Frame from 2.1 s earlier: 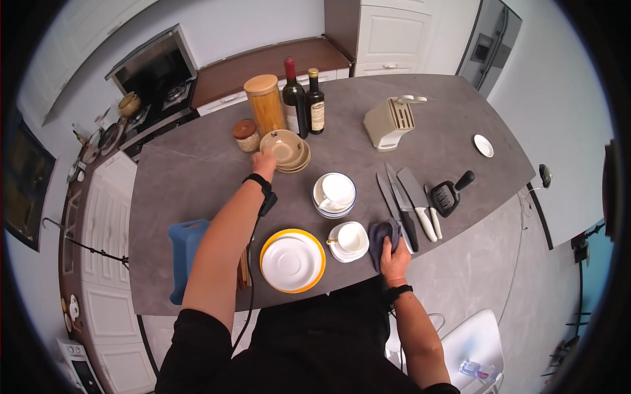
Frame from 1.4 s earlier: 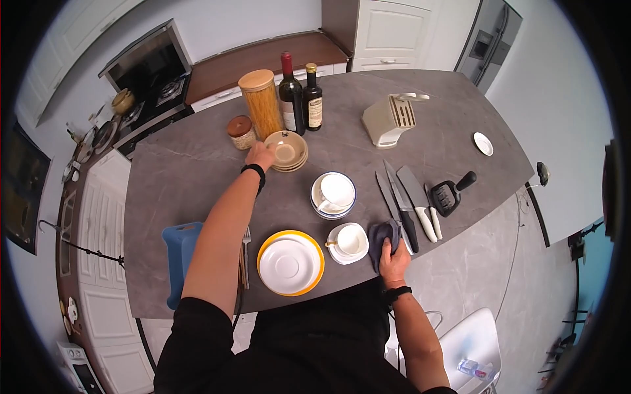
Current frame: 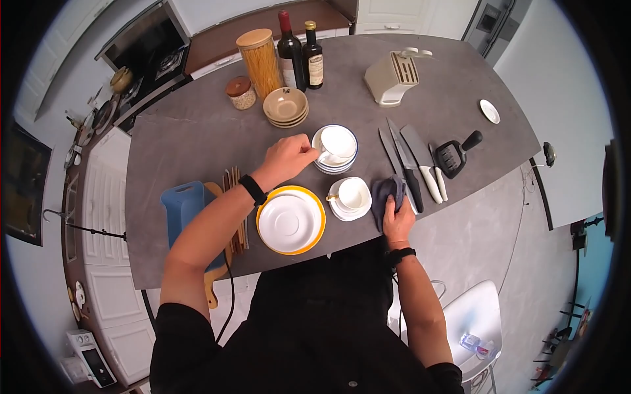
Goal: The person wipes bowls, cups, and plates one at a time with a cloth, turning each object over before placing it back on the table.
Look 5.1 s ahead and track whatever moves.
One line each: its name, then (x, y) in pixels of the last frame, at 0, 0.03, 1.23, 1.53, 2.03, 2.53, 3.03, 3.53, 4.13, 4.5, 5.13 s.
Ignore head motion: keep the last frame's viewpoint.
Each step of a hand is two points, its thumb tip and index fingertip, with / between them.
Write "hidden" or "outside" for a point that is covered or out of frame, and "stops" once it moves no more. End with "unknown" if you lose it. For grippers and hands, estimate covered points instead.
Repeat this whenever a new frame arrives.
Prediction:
white teacup: (336, 142) (336, 142) (336, 143) (335, 142) (310, 150) (285, 215) (282, 218) (276, 225) stops
dark gray cloth: (385, 195) (385, 196) (386, 196) (387, 196) (387, 195) (386, 195) (386, 195) (330, 141) (328, 147) (330, 140) (291, 196)
white bowl with blue rim and pattern: (335, 154) (335, 154) (335, 154) (335, 154) (335, 154) (335, 154) (335, 154) (335, 154) (323, 139) (315, 139) (281, 186)
left hand: (315, 153)/(304, 155) (316, 155)/(304, 156) (323, 165)/(313, 157) (325, 153)/(318, 163) (293, 169)/(293, 181) (269, 231)/(268, 236) (269, 237)/(269, 238) (256, 238)/(255, 233) (258, 231)/(255, 228) (277, 195)/(276, 192) (271, 183)/(287, 193)
right hand: (391, 197)/(396, 205) (390, 197)/(396, 205) (391, 197)/(397, 205) (391, 198)/(397, 206) (391, 197)/(397, 205) (391, 197)/(396, 206) (393, 193)/(397, 201) (334, 159)/(338, 149) (328, 170)/(333, 163) (326, 153)/(339, 154) (299, 230)/(289, 216)

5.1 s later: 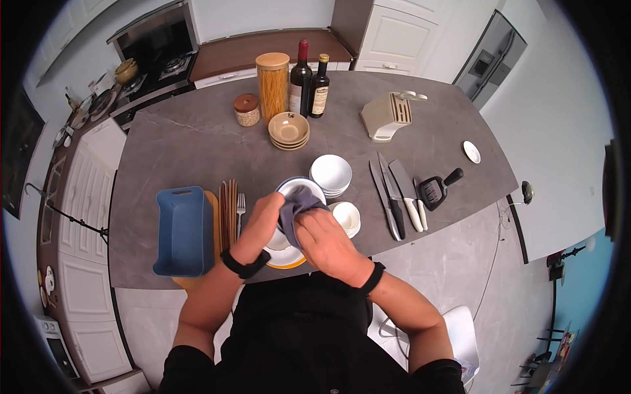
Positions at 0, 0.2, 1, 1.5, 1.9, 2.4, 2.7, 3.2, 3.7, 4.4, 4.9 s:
dark gray cloth: (300, 209) (309, 210) (304, 217) (307, 231) (334, 224) (323, 236) (329, 226) (329, 227) (337, 227) (326, 242) (338, 235)
white bowl with blue rim and pattern: (300, 196) (307, 198) (306, 204) (296, 225) (306, 240) (303, 252) (301, 241) (310, 254) (315, 242) (317, 264) (323, 262)
left hand: (278, 196)/(290, 207) (288, 200)/(293, 210) (286, 211)/(293, 207) (278, 201)/(289, 218) (271, 210)/(279, 222) (294, 214)/(295, 234) (284, 218)/(285, 214) (298, 215)/(298, 228) (288, 216)/(294, 220) (297, 226)/(298, 246) (273, 218)/(286, 235)
right hand: (303, 240)/(297, 225) (313, 241)/(307, 227) (302, 247)/(302, 234) (300, 251)/(307, 234) (325, 242)/(315, 227) (307, 256)/(299, 238) (323, 242)/(309, 228) (327, 232)/(312, 228) (337, 235)/(321, 225) (317, 257)/(308, 245) (341, 252)/(325, 238)

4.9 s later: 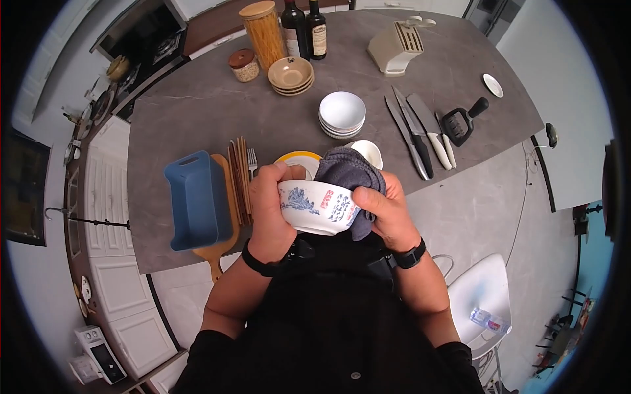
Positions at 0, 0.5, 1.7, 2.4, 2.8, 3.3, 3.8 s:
white bowl with blue rim and pattern: (318, 207) (331, 208) (335, 216) stops
left hand: (273, 165)/(291, 182) (284, 172)/(313, 178) (290, 179)/(320, 181) unknown
right hand: (356, 195)/(337, 180) (365, 187)/(349, 180) (369, 194)/(353, 185) (370, 196)/(354, 186) (367, 195)/(352, 185) (362, 191)/(347, 184) (361, 190)/(346, 184)

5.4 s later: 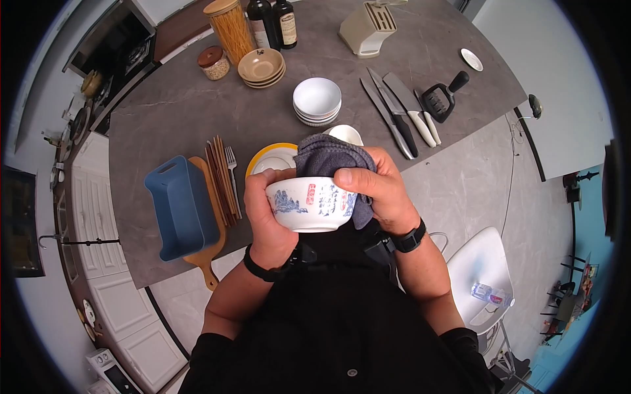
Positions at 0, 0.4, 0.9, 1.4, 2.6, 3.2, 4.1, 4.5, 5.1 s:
dark gray cloth: hidden (331, 157) (329, 157) (325, 162) (334, 201) (301, 159) (329, 151) (304, 173) (369, 150)
white bowl with blue rim and pattern: (312, 204) (311, 202) (309, 202) (306, 207) (305, 234) (322, 211) (341, 183) (353, 199) (294, 95)
left hand: (266, 179)/(276, 174) (268, 177)/(278, 171) (259, 174)/(276, 173) (259, 178)/(275, 176) (262, 181)/(291, 187) (282, 172)/(300, 168) (351, 200)/(340, 200) (359, 233)/(349, 232) (306, 126)/(298, 120)

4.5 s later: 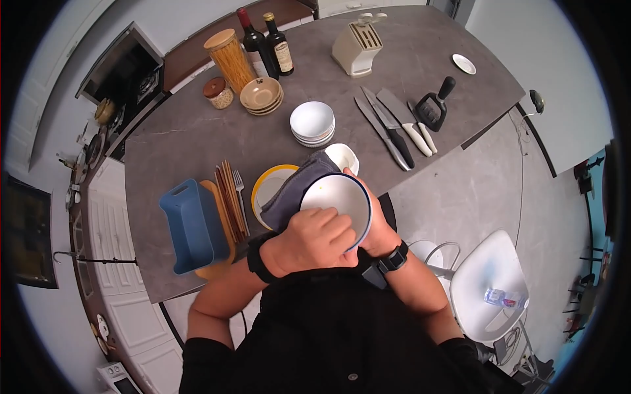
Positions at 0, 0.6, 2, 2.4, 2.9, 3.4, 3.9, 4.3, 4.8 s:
dark gray cloth: (295, 188) (358, 165) (378, 154) (378, 154) (388, 138) (314, 132) (324, 132) (323, 147) (306, 165)
white bowl with blue rim and pattern: (336, 208) (284, 120) (260, 87) stops
white bowl with orange print: (312, 119) (312, 119) (312, 119) (312, 119) (313, 119) (320, 120) (327, 120) (321, 138) (310, 150)
left hand: (346, 240)/(335, 238) (298, 147)/(289, 142) (279, 94)/(271, 91) (301, 125)/(285, 130) (299, 118)/(288, 135) (305, 125)/(288, 142) (311, 117)/(318, 124) (312, 130)/(315, 150) (296, 137)/(307, 156)
right hand: (351, 171)/(326, 177) (380, 145)/(370, 145) (381, 155)/(387, 155) (381, 156)/(387, 156) (389, 134)/(391, 134) (319, 166)/(316, 149) (313, 165)/(318, 151) (315, 182)/(319, 166) (314, 198)/(308, 181)

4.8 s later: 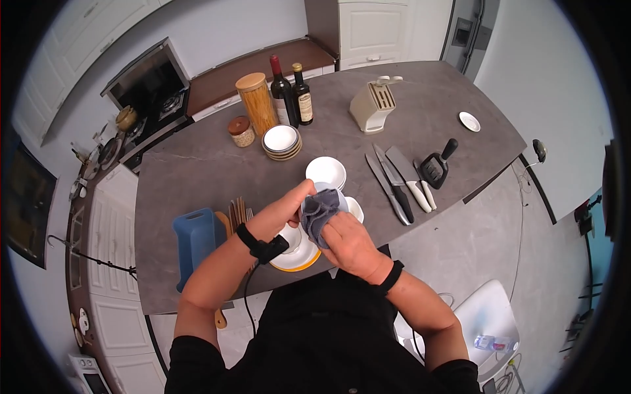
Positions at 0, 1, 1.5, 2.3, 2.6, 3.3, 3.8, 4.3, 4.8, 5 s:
dark gray cloth: (319, 214) (310, 235) (310, 236) (356, 203) (310, 205) (321, 199) (336, 199) (317, 207) (354, 217) (388, 205)
white bowl with orange print: (324, 202) (310, 224) (310, 221) (323, 234) (309, 244) (344, 230) (332, 223) (342, 229) (304, 171) (271, 142)
left hand: (314, 189)/(320, 206) (308, 207)/(306, 226) (303, 208)/(307, 227) (293, 201)/(302, 225) (297, 202)/(309, 214) (341, 258)/(326, 249) (346, 244)/(335, 244) (339, 259)/(331, 256) (313, 198)/(306, 194) (288, 159)/(282, 157)
right hand: (323, 243)/(320, 228) (320, 260)/(317, 249) (313, 264)/(313, 247) (352, 215)/(349, 206) (317, 243)/(318, 221) (361, 203)/(336, 208) (357, 211)/(340, 210) (361, 212)/(340, 212) (377, 206)/(369, 211) (404, 197)/(397, 206)

